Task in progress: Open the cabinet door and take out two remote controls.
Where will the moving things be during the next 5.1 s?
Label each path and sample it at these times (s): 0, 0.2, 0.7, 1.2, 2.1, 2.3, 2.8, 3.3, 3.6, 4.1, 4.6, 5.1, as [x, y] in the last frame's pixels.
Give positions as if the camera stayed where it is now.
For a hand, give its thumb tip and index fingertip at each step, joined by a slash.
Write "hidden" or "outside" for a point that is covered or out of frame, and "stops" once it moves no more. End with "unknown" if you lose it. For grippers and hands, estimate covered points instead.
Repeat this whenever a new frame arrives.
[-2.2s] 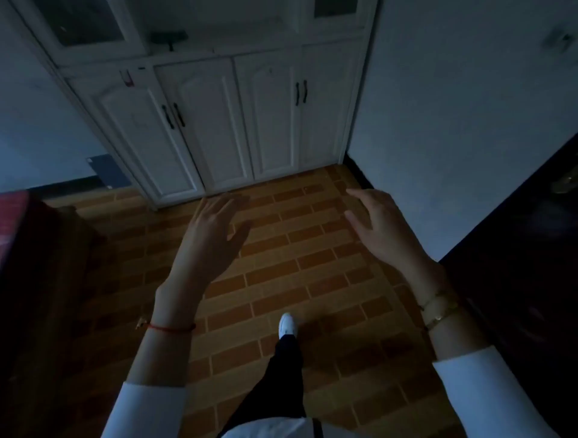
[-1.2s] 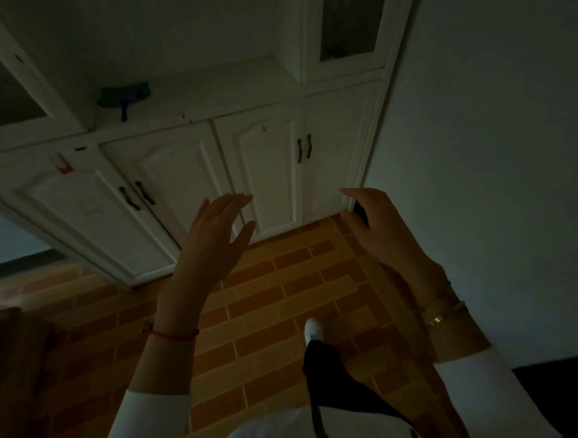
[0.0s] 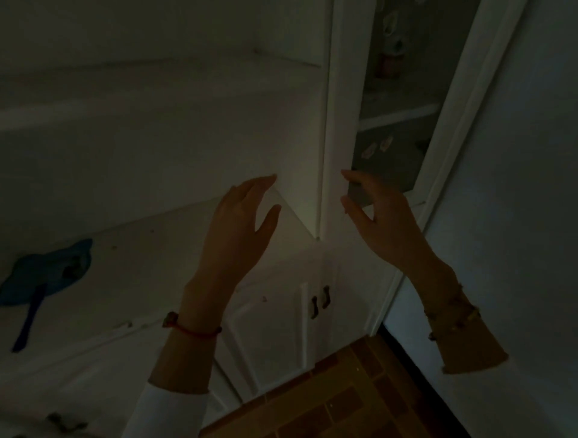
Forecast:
white glass-panel cabinet door: [405, 99] [405, 99] [405, 99] outside outside outside [488, 11] [577, 12] outside outside outside [549, 70]
left hand: [276, 205]/[273, 174] [292, 169]/[289, 139] [338, 94]/[329, 64] [341, 94]/[333, 66] [343, 95]/[331, 62] [338, 95]/[329, 62] [431, 116]/[429, 79] [553, 138]/[565, 82] outside outside outside outside
right hand: [344, 196]/[343, 171] [351, 154]/[352, 131] outside outside outside outside outside outside outside outside outside outside

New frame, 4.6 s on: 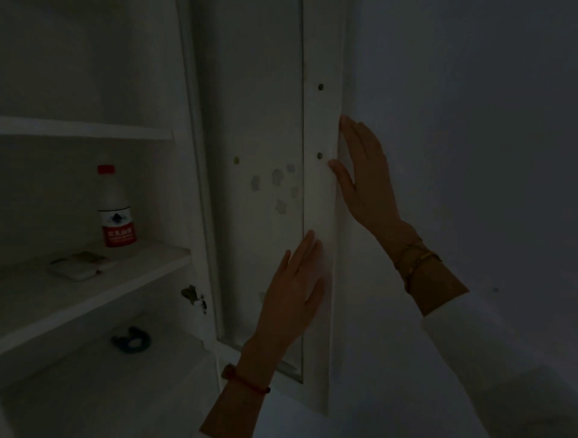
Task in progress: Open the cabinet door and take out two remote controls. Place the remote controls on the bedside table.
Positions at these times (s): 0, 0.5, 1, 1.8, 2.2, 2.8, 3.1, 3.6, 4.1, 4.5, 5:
white glass-panel cabinet door: [264, 188] [235, 227] [235, 227] [235, 227] [235, 227] [235, 227] [235, 227] [235, 227] hidden hidden hidden
white remote with display screen: [72, 269] [72, 269] [72, 269] [65, 263] [74, 265] [72, 295] [80, 378] outside hidden hidden hidden
white remote with colored buttons: [92, 261] [92, 261] [92, 261] [87, 256] [93, 258] [94, 280] [106, 354] outside outside hidden hidden
left hand: [322, 277]/[318, 242] [292, 268]/[283, 235] [119, 291]/[103, 271] [79, 261]/[51, 270] [80, 260]/[71, 271] [82, 307]/[72, 300] [101, 398]/[79, 384] outside unknown
right hand: [336, 157]/[349, 122] [295, 159]/[299, 124] [158, 226]/[158, 208] [86, 248]/[112, 258] [95, 258]/[113, 255] [104, 287]/[99, 286] [127, 367]/[119, 363] outside unknown

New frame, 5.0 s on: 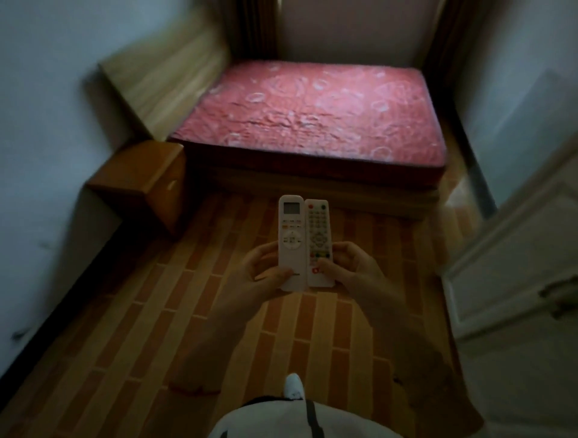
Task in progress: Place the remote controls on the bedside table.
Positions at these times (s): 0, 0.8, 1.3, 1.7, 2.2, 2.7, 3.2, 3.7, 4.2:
white remote with display screen: [292, 242] [209, 101] [160, 92] [111, 90] [99, 119] [122, 164] [127, 171] [127, 169] [110, 137]
white remote with colored buttons: [319, 242] [222, 92] [169, 82] [119, 82] [105, 115] [130, 161] [130, 166] [132, 165] [114, 134]
left hand: [291, 270]/[284, 243] [214, 108]/[206, 100] [168, 95]/[157, 93] [115, 86]/[105, 98] [104, 117]/[96, 125] [128, 162]/[122, 168] [134, 169]/[126, 174] [133, 169]/[125, 172] [99, 137]/[90, 139]
right hand: [319, 261]/[322, 249] [226, 99]/[227, 100] [174, 87]/[174, 90] [123, 86]/[125, 87] [110, 116]/[111, 117] [132, 159]/[135, 160] [135, 165]/[134, 163] [137, 166]/[135, 164] [116, 129]/[112, 130]

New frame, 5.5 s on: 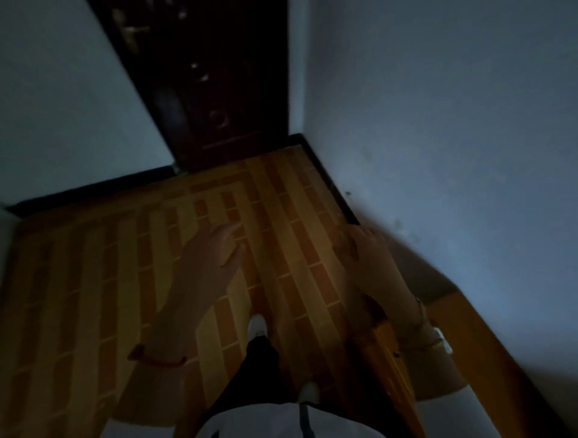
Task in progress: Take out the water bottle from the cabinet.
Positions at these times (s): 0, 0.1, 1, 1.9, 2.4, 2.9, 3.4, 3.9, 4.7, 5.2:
left hand: [244, 243]/[241, 221] [206, 242]/[201, 221] outside outside outside outside outside outside outside outside
right hand: [334, 243]/[337, 225] [296, 231]/[297, 214] [21, 143]/[29, 138] outside outside outside outside outside outside outside

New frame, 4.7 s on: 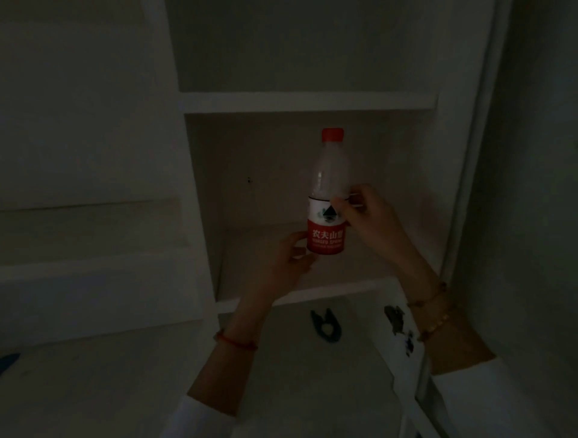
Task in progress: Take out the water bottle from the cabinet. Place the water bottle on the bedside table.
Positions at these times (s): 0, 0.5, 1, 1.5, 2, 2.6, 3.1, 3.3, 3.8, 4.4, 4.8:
water bottle with red cap: [329, 197] [286, 253] [191, 359] outside hidden hidden hidden hidden hidden hidden hidden
left hand: [316, 254]/[310, 233] [266, 342]/[260, 303] outside/[165, 437] unknown
right hand: [334, 197]/[341, 191] [289, 266]/[296, 247] [187, 401]/[195, 360] unknown

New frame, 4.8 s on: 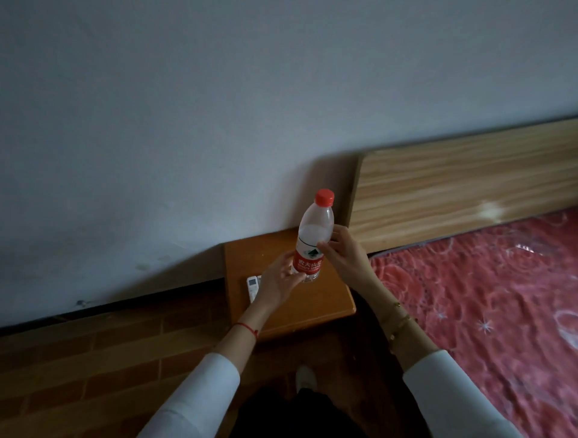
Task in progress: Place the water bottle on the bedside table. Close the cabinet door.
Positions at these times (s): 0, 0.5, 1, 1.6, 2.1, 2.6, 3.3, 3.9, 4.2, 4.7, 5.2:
water bottle with red cap: [314, 235] [301, 247] [296, 270] [297, 273] [297, 273] [297, 273] hidden hidden hidden hidden hidden
left hand: [308, 271]/[299, 250] [301, 267]/[294, 257] [295, 284]/[292, 276] [274, 277]/[268, 262] [242, 258]/[236, 237] [199, 300]/[188, 275] outside unknown
right hand: [318, 243]/[325, 230] [304, 252]/[308, 239] [298, 276]/[302, 263] [318, 265]/[320, 250] [316, 240]/[319, 220] [291, 260]/[289, 234] outside unknown

